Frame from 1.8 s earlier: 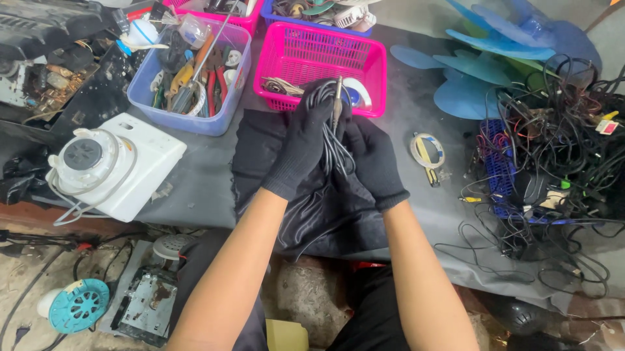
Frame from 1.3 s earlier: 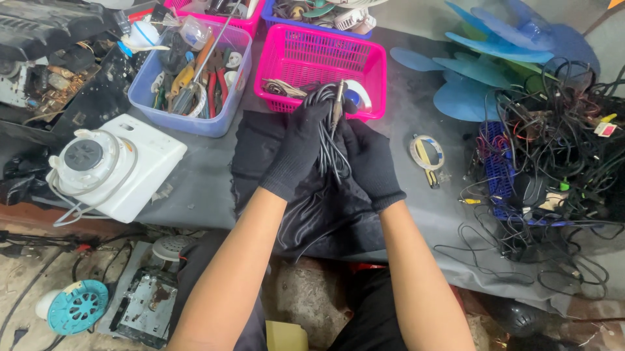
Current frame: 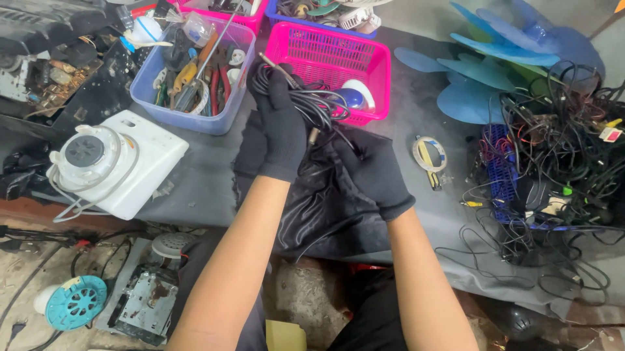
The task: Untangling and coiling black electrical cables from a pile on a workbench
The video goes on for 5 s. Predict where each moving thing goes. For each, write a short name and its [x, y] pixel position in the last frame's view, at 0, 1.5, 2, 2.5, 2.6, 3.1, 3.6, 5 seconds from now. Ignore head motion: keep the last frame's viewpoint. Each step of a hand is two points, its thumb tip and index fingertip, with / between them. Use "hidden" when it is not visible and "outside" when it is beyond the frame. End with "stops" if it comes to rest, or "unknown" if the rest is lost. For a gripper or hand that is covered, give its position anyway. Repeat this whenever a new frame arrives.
coiled black audio cable: [301, 99] [337, 142] [300, 127] [256, 110] [256, 110] [254, 107] [261, 107] [287, 123]
left hand: [276, 75]/[276, 67] [364, 155]/[361, 122] [323, 121]/[322, 105] [269, 93]/[275, 58] [266, 92]/[266, 68] [264, 90]/[268, 55] [274, 88]/[278, 75] [311, 103]/[302, 105]
right hand: [337, 142]/[330, 134] [372, 101]/[379, 110] [357, 122]/[372, 95] [288, 163]/[305, 128] [278, 156]/[291, 126] [253, 151]/[253, 123] [249, 150]/[250, 127] [382, 128]/[382, 126]

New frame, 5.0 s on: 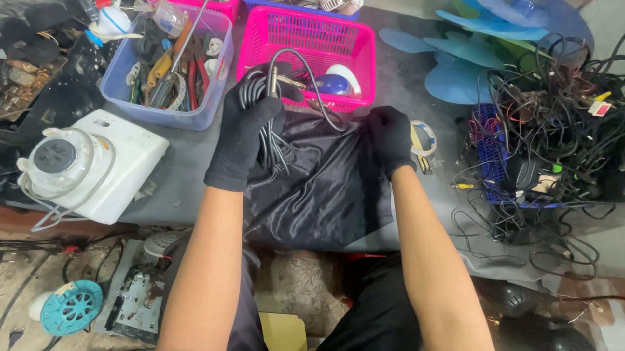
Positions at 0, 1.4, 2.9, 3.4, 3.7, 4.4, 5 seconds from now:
coiled black audio cable: [268, 115] [270, 116] [271, 114] [309, 125] [320, 131] [313, 135] [307, 125]
left hand: [292, 92]/[282, 95] [293, 96]/[295, 92] [288, 93]/[290, 81] [327, 124]/[331, 87] [328, 149]/[339, 103] [330, 136]/[333, 102] [319, 122]/[307, 108]
right hand: [372, 115]/[372, 112] [354, 155]/[361, 154] [377, 109]/[382, 103] [344, 107]/[360, 85] [354, 98]/[355, 117] [357, 87]/[353, 96] [321, 114]/[320, 77]

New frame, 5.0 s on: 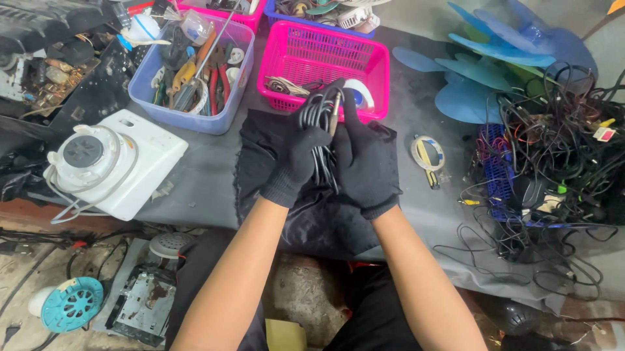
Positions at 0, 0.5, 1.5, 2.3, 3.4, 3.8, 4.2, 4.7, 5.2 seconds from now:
coiled black audio cable: [323, 134] [315, 131] [302, 121] [292, 102] [360, 123] [410, 116] [415, 121] [340, 124] [337, 128]
left hand: [332, 132]/[321, 118] [314, 125]/[305, 117] [303, 107]/[306, 107] [266, 73]/[256, 81] [389, 120]/[376, 98] [343, 132]/[336, 131] [343, 114]/[355, 116] [336, 126]/[343, 110] [346, 144]/[350, 132]
right hand: [342, 124]/[343, 89] [331, 131]/[332, 107] [310, 147]/[311, 129] [337, 148]/[335, 144] [353, 155]/[356, 137] [372, 123]/[378, 124] [386, 129]/[391, 118] [333, 149]/[340, 138] [325, 145]/[349, 133]

